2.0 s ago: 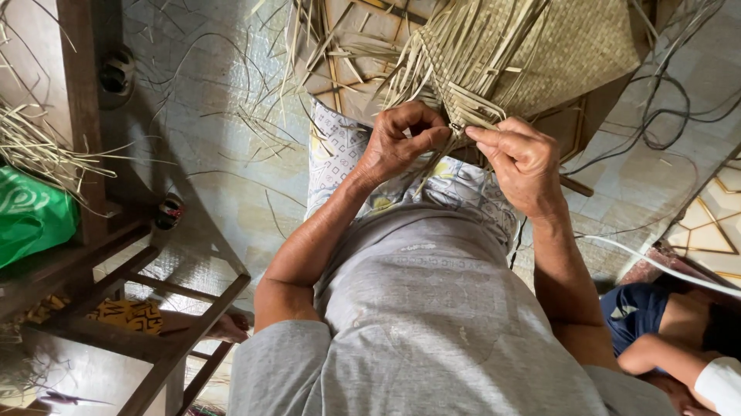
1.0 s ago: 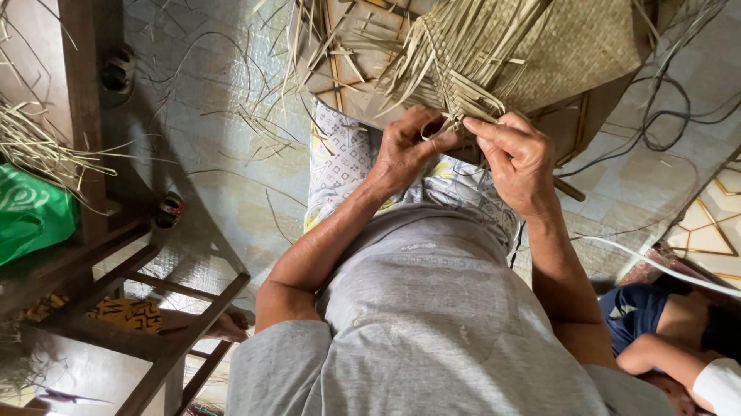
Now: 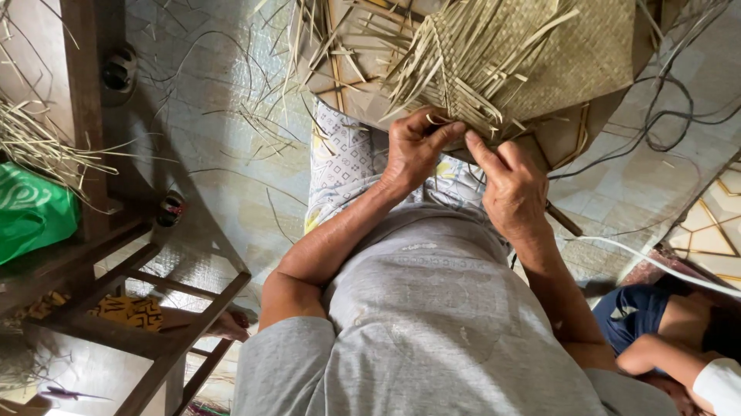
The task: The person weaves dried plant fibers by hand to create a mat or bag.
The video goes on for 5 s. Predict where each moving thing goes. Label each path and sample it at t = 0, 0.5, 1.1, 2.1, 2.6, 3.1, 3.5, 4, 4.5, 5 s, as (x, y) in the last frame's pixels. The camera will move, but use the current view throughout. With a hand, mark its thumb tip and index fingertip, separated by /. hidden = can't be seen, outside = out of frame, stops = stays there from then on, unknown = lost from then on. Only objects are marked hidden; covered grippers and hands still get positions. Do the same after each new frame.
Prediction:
woven straw bag with loose fibers: (507, 53) (507, 48) (493, 40) (498, 43) (497, 45) (500, 48) (498, 44) (503, 46) stops
slim brown weaving tool: (559, 216) (563, 227) hidden (562, 188) (566, 190) (585, 157) (564, 174) (569, 171) stops
left hand: (466, 124)/(455, 123) (459, 120)/(447, 116) (444, 97)/(437, 98) (435, 109)/(438, 101) (442, 113)/(445, 105) (438, 120)/(445, 114) (438, 111)/(442, 110) (445, 119)/(448, 117) (450, 124)/(458, 115) (444, 135)/(438, 133)
right hand: (490, 158)/(467, 135) (500, 165)/(480, 144) (521, 190)/(528, 170) (475, 129)/(449, 111) (473, 129)/(450, 113) (473, 126)/(455, 126) (467, 127)/(446, 116) (467, 127)/(450, 121) (474, 127)/(460, 123) (474, 128)/(459, 122)

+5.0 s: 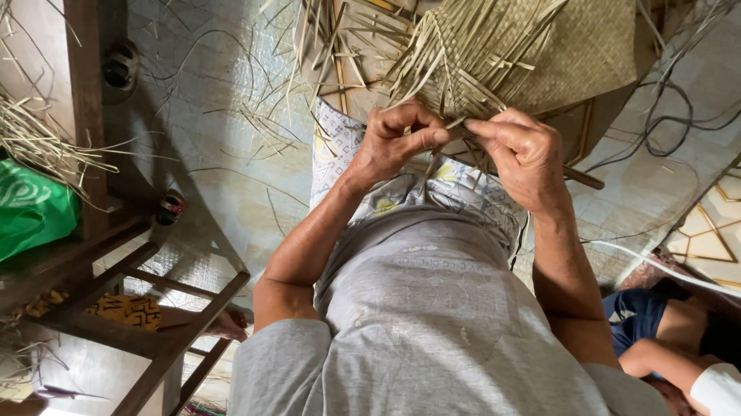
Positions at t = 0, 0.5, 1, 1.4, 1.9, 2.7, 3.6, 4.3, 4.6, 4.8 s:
slim brown weaving tool: (577, 176) (576, 177) (576, 176) (576, 176) (577, 179) (561, 195) (598, 251) (591, 218) (586, 205) (585, 203)
left hand: (449, 139)/(443, 137) (447, 129)/(444, 128) (449, 129)/(441, 129) (447, 128)/(442, 128) (451, 125)/(449, 124) (448, 125)/(438, 121) (454, 126)/(447, 114) (450, 108)/(449, 123) (445, 107)/(446, 118) (445, 108)/(447, 117)
right hand: (478, 133)/(464, 127) (479, 132)/(464, 125) (477, 131)/(463, 128) (477, 132)/(464, 126) (478, 135)/(456, 124) (479, 141)/(449, 118) (523, 196)/(503, 175) (506, 155)/(481, 135) (491, 143)/(465, 126) (490, 144)/(460, 129)

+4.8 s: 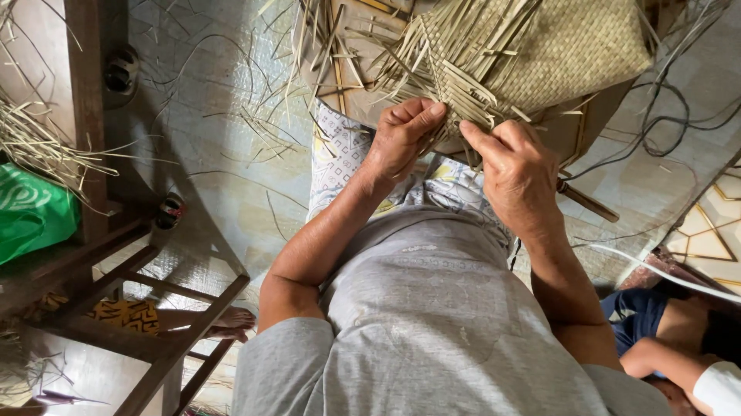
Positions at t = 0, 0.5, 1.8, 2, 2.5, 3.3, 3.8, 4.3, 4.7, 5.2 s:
woven straw bag with loose fibers: (509, 53) (511, 55) (514, 53) (512, 53) (511, 54) (510, 54) (502, 51) (497, 50) (494, 49) (501, 50)
slim brown weaving tool: (582, 199) (569, 201) (571, 185) (570, 184) (571, 183) (572, 181) (564, 194) (595, 229) (583, 212) (567, 189)
left hand: (443, 107)/(445, 115) (451, 116)/(452, 126) (451, 134)/(449, 131) (446, 130)/(441, 127) (451, 132)/(444, 130) (452, 133)/(447, 130) (458, 141)/(437, 95) (443, 109)/(436, 110) (444, 109)/(437, 108) (439, 117)/(442, 111)
right hand: (487, 141)/(458, 126) (480, 140)/(459, 129) (477, 136)/(466, 131) (476, 138)/(466, 130) (474, 139)/(464, 131) (473, 138)/(462, 133) (480, 138)/(458, 120) (514, 175)/(486, 155) (526, 183)/(527, 165) (473, 134)/(450, 118)

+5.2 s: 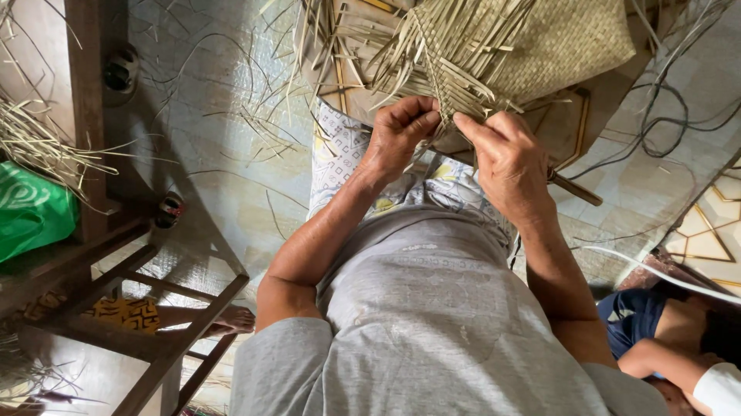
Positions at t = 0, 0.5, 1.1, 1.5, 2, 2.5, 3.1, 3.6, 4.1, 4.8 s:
slim brown weaving tool: (570, 187) (581, 187) (598, 155) (567, 176) (574, 173) (579, 173) (577, 172) (578, 174) (576, 173) (570, 183)
left hand: (441, 115)/(444, 110) (438, 117)/(441, 111) (438, 121)/(447, 118) (443, 122)/(449, 121) (452, 121)/(458, 117) (447, 116)/(449, 102) (448, 130)/(445, 124) (451, 127)/(448, 118) (450, 126)/(448, 119) (435, 111)/(436, 85)
right hand: (475, 133)/(453, 117) (478, 132)/(452, 120) (478, 132)/(458, 133) (469, 128)/(452, 122) (473, 126)/(461, 124) (482, 125)/(467, 119) (478, 127)/(464, 123) (478, 130)/(466, 122) (476, 129)/(462, 123) (477, 134)/(458, 116)

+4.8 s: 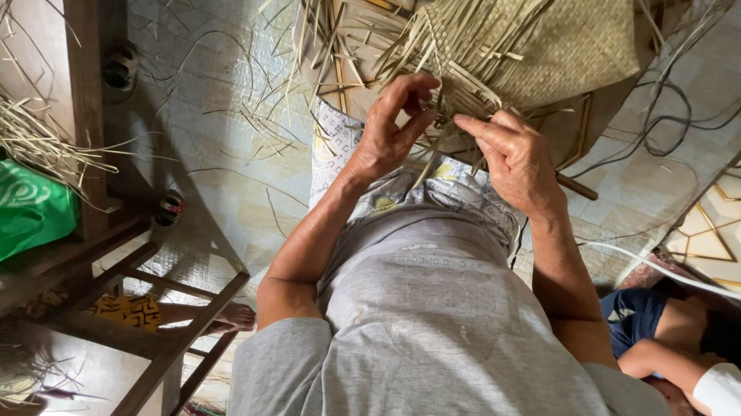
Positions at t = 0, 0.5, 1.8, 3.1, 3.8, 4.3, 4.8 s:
left hand: (435, 111)/(436, 86) (453, 125)/(437, 118) (461, 118)/(458, 112) (446, 107)/(446, 118) (447, 122)/(450, 113) (449, 121)/(446, 118) (451, 122)/(442, 116)
right hand: (478, 134)/(459, 117) (474, 134)/(453, 116) (483, 146)/(449, 130) (475, 130)/(453, 118) (479, 126)/(466, 122) stops

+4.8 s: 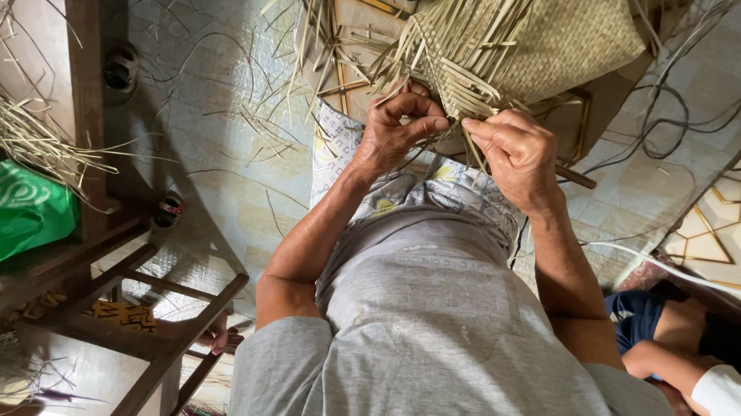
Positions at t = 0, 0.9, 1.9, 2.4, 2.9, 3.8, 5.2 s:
woven straw bag with loose fibers: (509, 47) (506, 48) (505, 49) (501, 50) (504, 51) (531, 55) (561, 70)
slim brown weaving tool: (570, 176) (567, 179) (573, 197) (576, 185) (582, 199) (661, 172) (643, 211)
left hand: (451, 123)/(442, 117) (447, 120)/(442, 115) (453, 115)/(449, 117) (446, 123)/(447, 115) (449, 125)/(451, 119) (472, 130)/(472, 126) (480, 163)/(491, 140)
right hand: (474, 130)/(463, 124) (473, 131)/(459, 123) (496, 145)/(481, 125) (477, 140)/(452, 126) (478, 135)/(454, 125) (510, 141)/(491, 135) (507, 158)/(497, 160)

